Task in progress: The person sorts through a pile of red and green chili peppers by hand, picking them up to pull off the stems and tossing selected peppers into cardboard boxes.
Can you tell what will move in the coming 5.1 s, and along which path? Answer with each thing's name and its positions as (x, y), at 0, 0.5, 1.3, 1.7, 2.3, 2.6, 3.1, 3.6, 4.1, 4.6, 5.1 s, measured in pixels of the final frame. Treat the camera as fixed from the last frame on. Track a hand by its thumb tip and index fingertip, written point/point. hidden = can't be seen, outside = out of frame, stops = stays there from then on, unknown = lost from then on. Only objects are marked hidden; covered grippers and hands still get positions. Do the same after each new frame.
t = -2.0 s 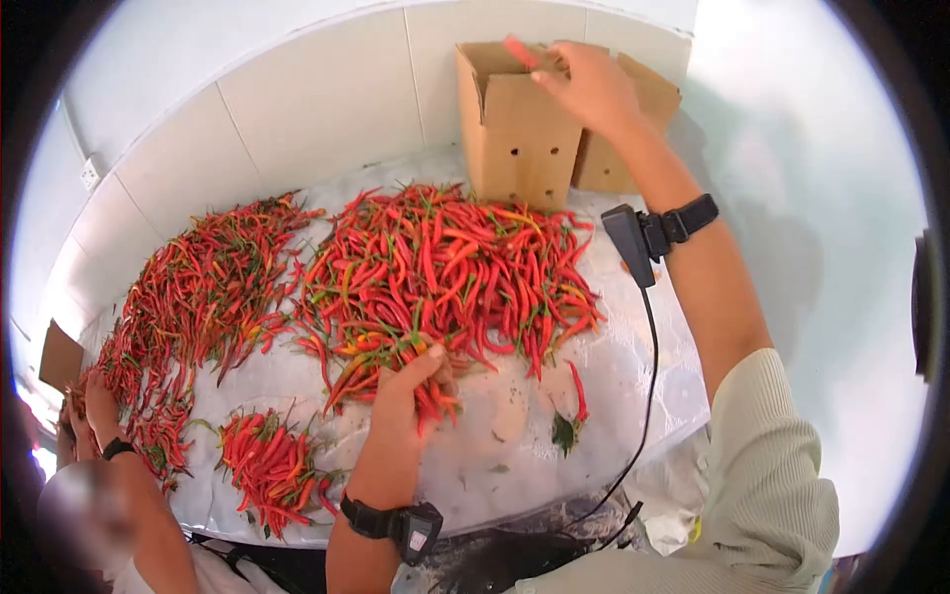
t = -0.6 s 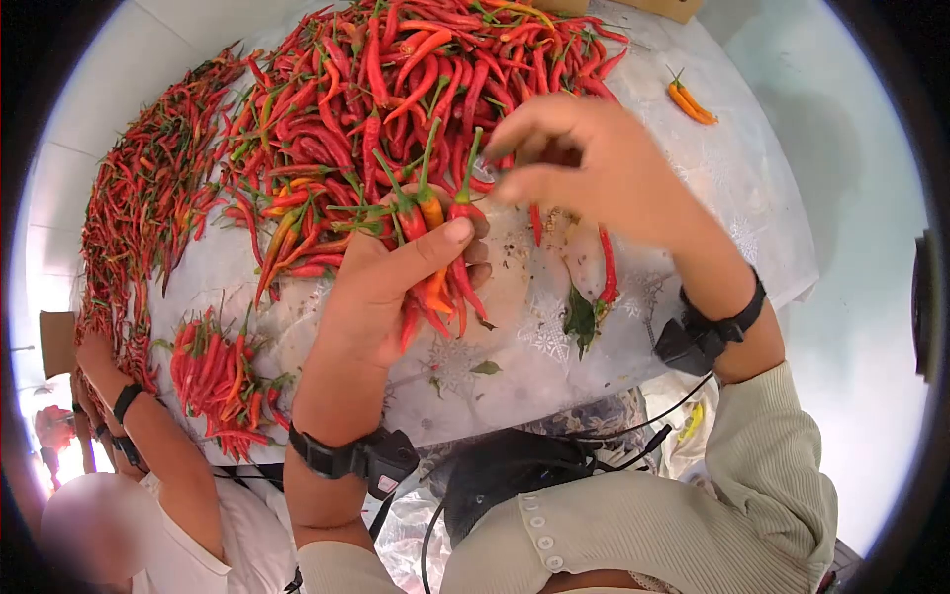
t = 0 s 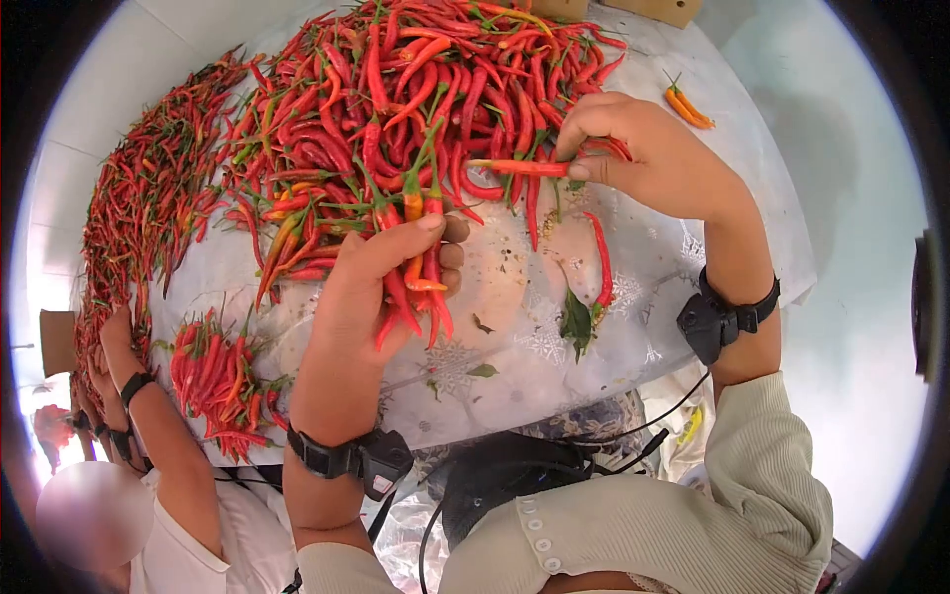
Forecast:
bunch of red and orange chilies: (416, 260) (424, 279) (412, 265) (403, 260) (398, 248) (400, 252) (402, 245) (408, 251) (414, 253) (405, 246) (386, 236)
red chili with pale tip: (522, 168) (464, 282) (431, 281) (428, 267) (423, 263) (426, 272) (419, 268) (436, 271) (433, 285) (417, 265) (406, 258)
long curved red chili: (604, 260) (604, 260) (563, 233) (492, 131) (440, 267) (446, 277) (439, 271) (451, 270) hidden hidden hidden
short orange-red chili: hidden hidden hidden hidden hidden hidden hidden (491, 211) (437, 213) hidden hidden
left hand: (424, 217)/(442, 210) (462, 240)/(483, 239) (421, 234)/(443, 204) (413, 225)/(438, 206) (409, 227)/(418, 192) (416, 240)/(419, 193) (406, 227)/(416, 189) (428, 228)/(440, 193) (439, 240)/(443, 206) (403, 218)/(420, 188) (389, 210)/(404, 179)
right hand: (580, 173)/(572, 155) (511, 245)/(496, 214) (569, 191)/(567, 175) (550, 155)/(564, 131) (540, 139)/(543, 122) (549, 168)/(531, 143) (530, 181)/(516, 162) (507, 157)/(498, 155) (553, 185)/(547, 166) (565, 236)/(541, 229) (524, 186)/(520, 155)

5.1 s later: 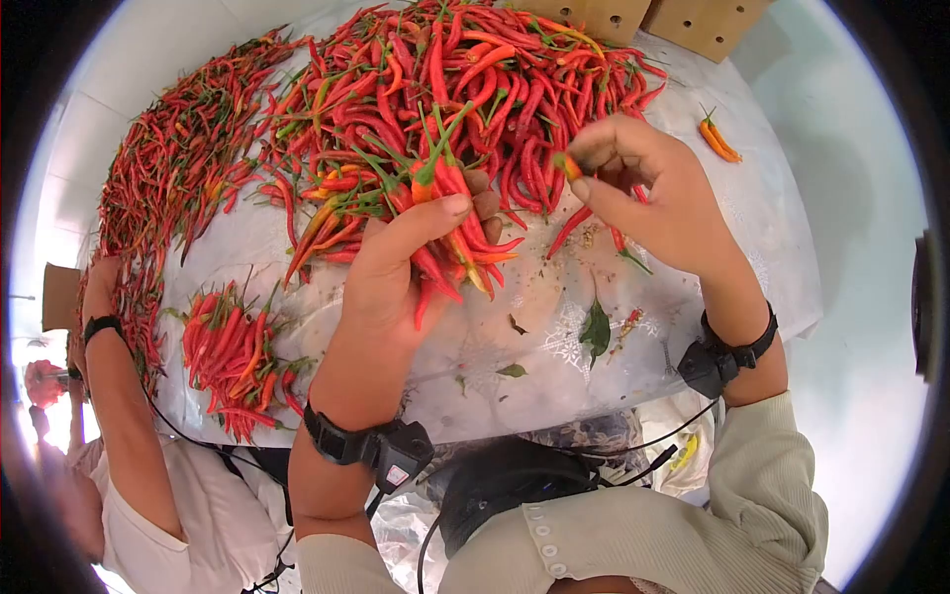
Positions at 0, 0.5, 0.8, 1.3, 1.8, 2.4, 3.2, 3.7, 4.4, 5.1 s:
bunch of red and orange chilies: (445, 226) (485, 242) (478, 243) (461, 240) (470, 241) (468, 258) (473, 244) (482, 237) (239, 297) (129, 328)
red chili with pale tip: (462, 249) (510, 267) (500, 271) (476, 273) (487, 277) (480, 292) hidden hidden hidden hidden
slender orange-red chili: (573, 171) (528, 239) hidden hidden hidden hidden hidden hidden hidden hidden
red chili with green stem: (568, 229) (568, 229) (568, 229) (550, 223) (520, 197) hidden hidden hidden hidden hidden
thin red chili: hidden hidden hidden hidden hidden (605, 158) (537, 247) (511, 255) hidden hidden
left hand: (454, 200)/(467, 174) (509, 223)/(509, 195) (507, 228)/(505, 198) (475, 219)/(482, 193) (493, 223)/(499, 185) (496, 246)/(480, 180) (513, 242)/(487, 191) (519, 244)/(480, 184) (256, 324)/(211, 253) (144, 349)/(109, 308)
right hand: (578, 196)/(577, 168) (541, 227)/(538, 212) (571, 208)/(563, 187) (578, 228)/(568, 209) (554, 277)/(537, 257) (610, 151)/(622, 142) (545, 240)/(536, 219) (538, 224)/(536, 211) (561, 209)/(543, 196) (542, 231)/(526, 221)

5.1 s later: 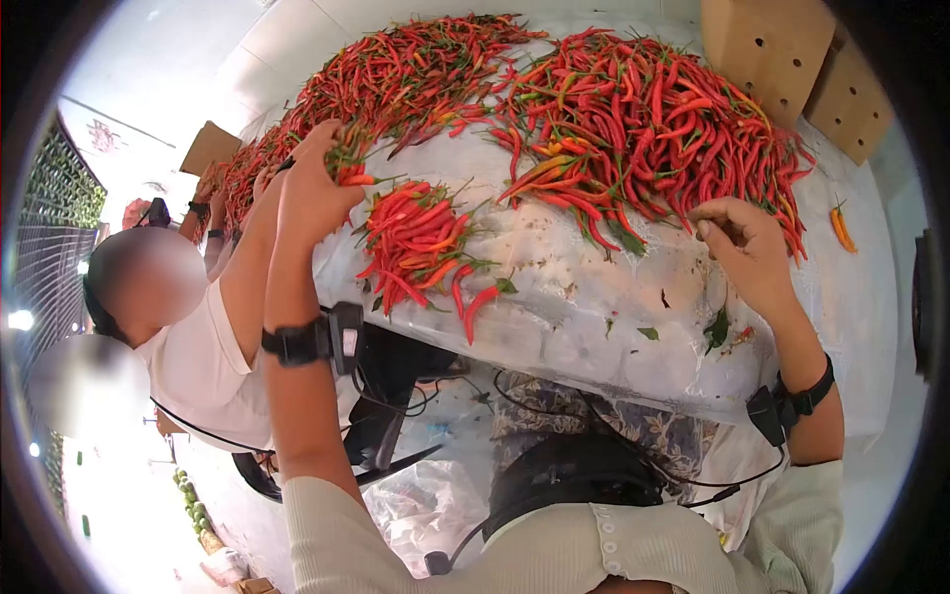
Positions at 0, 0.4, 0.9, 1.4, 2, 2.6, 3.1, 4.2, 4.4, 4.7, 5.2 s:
bunch of red and orange chilies: (350, 163) (388, 191) hidden hidden hidden hidden hidden hidden hidden hidden hidden
dark brownish-red chili: hidden hidden hidden hidden hidden hidden hidden (709, 206) (713, 214) (805, 100) hidden
left hand: (356, 184)/(337, 141) (395, 197)/(391, 175) (390, 163)/(374, 140) (473, 133)/(462, 110) (599, 117)/(557, 114) (715, 180)/(681, 148) (667, 166)/(659, 161) (695, 216)/(692, 209) (695, 223)/(694, 212) (632, 138)/(628, 133) (578, 130)/(583, 136)
right hand: (707, 228)/(698, 217) (707, 228)/(699, 217) (716, 224)/(711, 211) (781, 201)/(781, 185) (774, 206)/(775, 182) (776, 190)/(769, 172) (732, 234)/(733, 219) (720, 218)/(725, 188) (718, 232)/(716, 207) (844, 155)/(853, 137) unknown

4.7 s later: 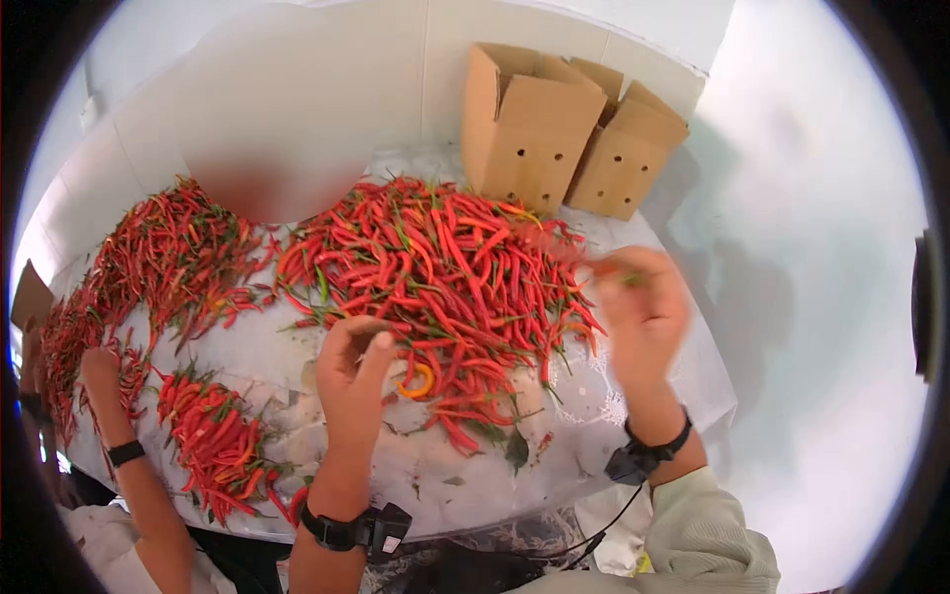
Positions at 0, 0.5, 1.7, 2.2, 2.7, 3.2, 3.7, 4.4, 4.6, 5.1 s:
curled yellow chili: (420, 382) (420, 382) (486, 313) (536, 298) (626, 270) (621, 289) stops
straight red chili: (382, 413) (382, 413) (382, 413) (382, 413) (382, 413) (382, 413) (385, 407) (414, 344) (413, 345) (382, 344)
left hand: (382, 332)/(379, 324) (334, 326)/(339, 332) (364, 333)/(365, 329) (375, 338)/(376, 334) (357, 333)/(363, 332) (313, 326)/(323, 329) (314, 324)/(323, 326) (404, 350)/(415, 345) (400, 351)/(411, 345) (369, 340)/(387, 327)
right hand: (598, 286)/(609, 259) (568, 100)/(584, 95) (509, 319)/(508, 297) (557, 304)/(559, 284) (636, 272)/(637, 272) (440, 385)/(443, 374) (412, 411)/(413, 395) (442, 377)/(445, 357) (442, 382)/(442, 362) (433, 389)/(433, 375)

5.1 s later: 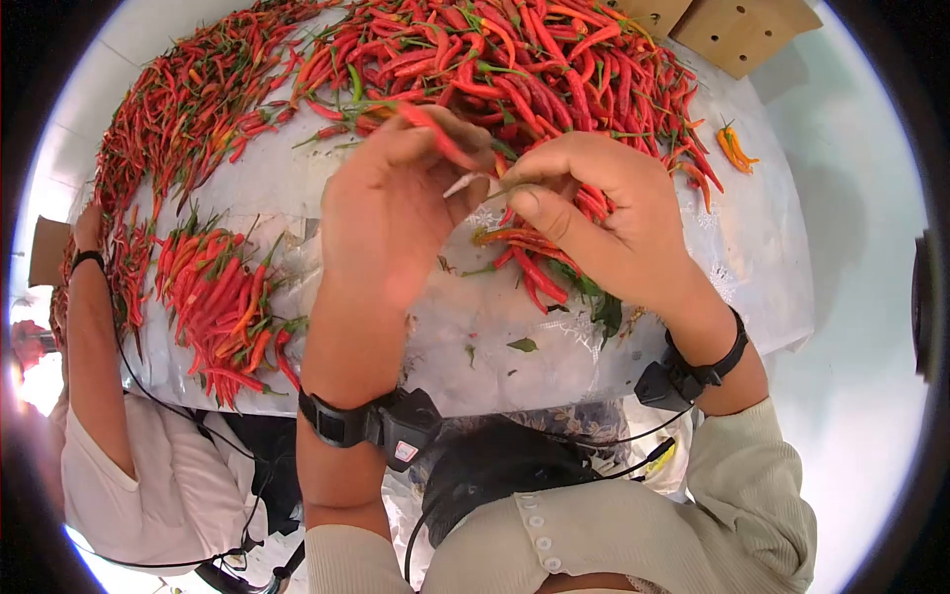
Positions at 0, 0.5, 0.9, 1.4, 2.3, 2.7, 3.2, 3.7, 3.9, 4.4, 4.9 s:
straight red chili: (438, 137) (411, 166) hidden hidden hidden hidden hidden hidden hidden hidden hidden
long orange-red chili: (522, 236) (502, 213) (502, 210) (422, 140) (440, 162) (432, 163) (436, 165) (409, 148) (406, 153) (414, 153) (434, 163)
red chili with damaged tip: hidden hidden hidden hidden (555, 140) (522, 149) (562, 109) hidden hidden hidden hidden
left hand: (416, 125)/(449, 108) (409, 121)/(431, 134) (516, 153)/(529, 183) (449, 123)/(448, 154) (498, 151)/(493, 145) (491, 154)/(481, 147) (490, 150)/(487, 133) (441, 122)/(459, 137) (435, 121)/(449, 149) (445, 131)/(438, 167) (476, 147)/(492, 168)
right hand: (523, 206)/(524, 184) (537, 226)/(535, 202) (543, 193)/(540, 172) (560, 261)/(563, 235) (561, 156)/(563, 131) (552, 168)/(557, 147) (585, 132)/(581, 127) unknown

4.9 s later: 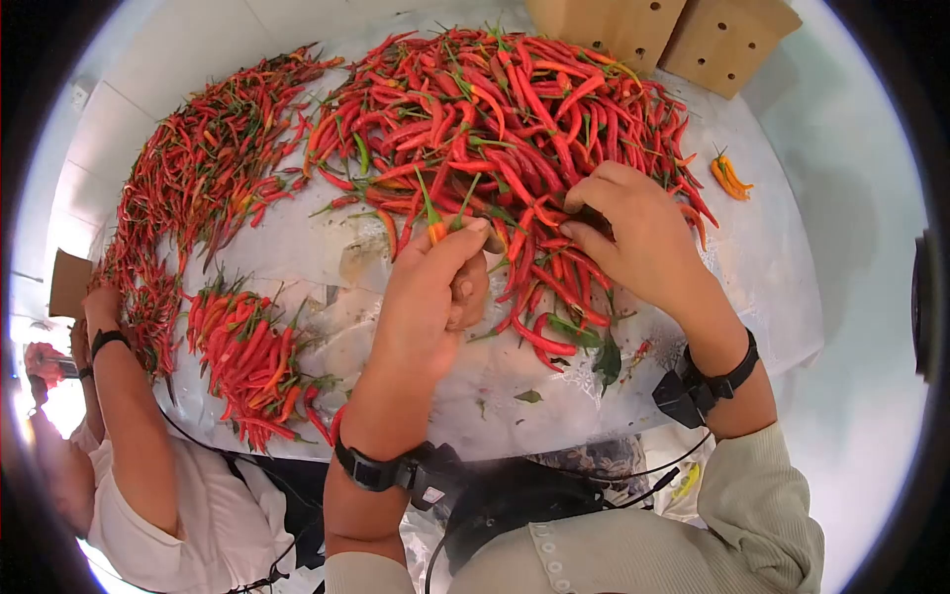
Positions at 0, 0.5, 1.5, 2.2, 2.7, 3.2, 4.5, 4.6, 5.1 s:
long orange-red chili: (438, 233) (445, 236) (424, 234) (418, 238) (443, 248) hidden hidden hidden hidden
long dull red chili: hidden (622, 170) (449, 230) (441, 231) (464, 226) hidden hidden hidden hidden
bright red chili: hidden hidden (517, 232) (493, 261) (511, 221) hidden hidden hidden hidden
red chili with green stem: hidden hidden hidden hidden hidden hidden (493, 265) (472, 261) hidden
left hand: (471, 226)/(486, 245) (482, 225)/(502, 236) (462, 216)/(469, 216) (448, 207)/(463, 221) (487, 213)/(491, 229) (431, 201)/(441, 223) (471, 208)/(471, 208) (453, 208)/(461, 207) (440, 209)/(437, 222)
right hand: (582, 227)/(585, 207) (637, 168)/(626, 153) (548, 243)/(541, 224) (526, 306)/(522, 262) (537, 254)/(540, 243) unknown

